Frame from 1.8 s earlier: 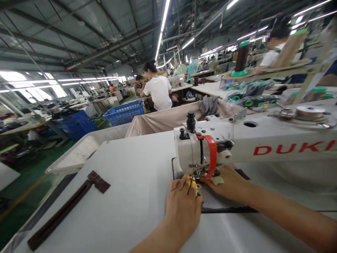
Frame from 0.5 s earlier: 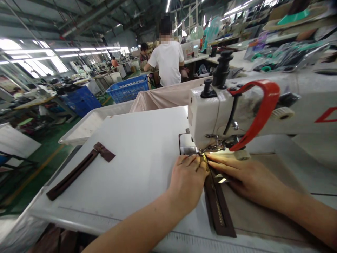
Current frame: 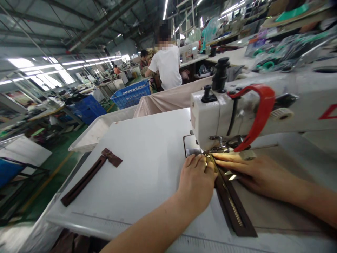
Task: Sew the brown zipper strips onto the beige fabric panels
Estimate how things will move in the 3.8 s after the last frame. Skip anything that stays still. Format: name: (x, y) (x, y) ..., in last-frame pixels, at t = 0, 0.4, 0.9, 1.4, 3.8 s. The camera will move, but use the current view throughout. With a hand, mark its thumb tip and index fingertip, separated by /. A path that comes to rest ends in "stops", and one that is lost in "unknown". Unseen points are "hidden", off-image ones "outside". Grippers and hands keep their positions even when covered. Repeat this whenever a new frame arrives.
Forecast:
beige fabric panel with brown zipper: (266, 197) (260, 193) (263, 191) (266, 188) (269, 178)
metal thread snips: (233, 176) (228, 178) (232, 189) (236, 188) (258, 215)
left hand: (217, 173)/(211, 166) (211, 175)/(213, 167) (215, 177)/(213, 171) (213, 175)/(214, 171) (222, 196)/(223, 193)
right hand: (236, 170)/(212, 163) (235, 173)/(212, 163) (239, 183)/(215, 170) (238, 184)/(217, 170) (266, 207)/(229, 195)

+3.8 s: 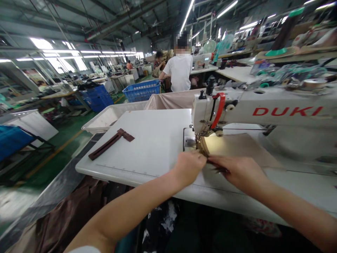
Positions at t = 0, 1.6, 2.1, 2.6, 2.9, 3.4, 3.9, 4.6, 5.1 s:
beige fabric panel with brown zipper: (232, 150) (229, 145) (232, 146) (231, 145) (229, 145) (227, 144) (224, 141) stops
metal thread snips: (221, 170) (211, 160) (208, 150) (209, 155) (210, 159) (211, 166) (207, 157) (208, 154) (208, 153)
left hand: (203, 161)/(204, 160) (204, 160)/(203, 151) (199, 153)/(202, 146) (201, 154)/(201, 146) (201, 153)/(201, 146) (198, 152)/(201, 153) (197, 147)/(201, 149) (197, 147)/(200, 147) (198, 145)/(200, 145)
right hand: (227, 166)/(207, 161) (210, 154)/(202, 146) (210, 149)/(203, 147) unknown

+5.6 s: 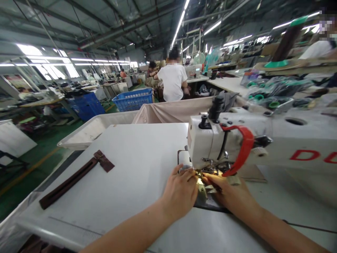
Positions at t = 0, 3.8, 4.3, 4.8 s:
beige fabric panel with brown zipper: (232, 184) (241, 220) (240, 213) (237, 210)
left hand: (198, 184)/(202, 182) (209, 194)/(206, 187) (208, 192)/(208, 185) (206, 190)/(206, 184)

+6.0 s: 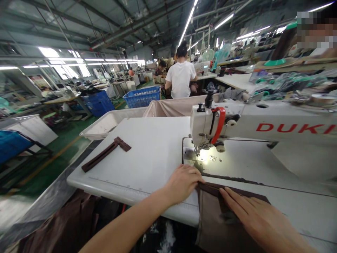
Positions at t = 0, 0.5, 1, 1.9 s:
beige fabric panel with brown zipper: (226, 219) (247, 234) (237, 245) outside
left hand: (198, 183)/(206, 186) (242, 226)/(242, 199) (239, 216)/(227, 192) (240, 238)/(230, 207)

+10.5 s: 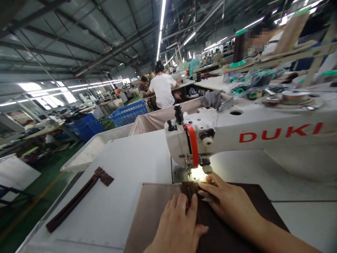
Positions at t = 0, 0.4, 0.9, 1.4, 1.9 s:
beige fabric panel with brown zipper: (161, 216) (161, 211) (160, 212) (161, 205) (162, 204)
dark brown fabric panel: (237, 221) (233, 207) (233, 205) (232, 197) (229, 194)
metal thread snips: (206, 196) (208, 197) (213, 210) (212, 203) (212, 198)
left hand: (206, 235)/(196, 199) (200, 221)/(195, 194) (196, 216)/(196, 190) (197, 207)/(197, 185) (198, 203)/(196, 181)
right hand: (207, 191)/(199, 187) (213, 190)/(197, 184) (219, 199)/(196, 188) (219, 195)/(199, 189) (217, 191)/(202, 190)

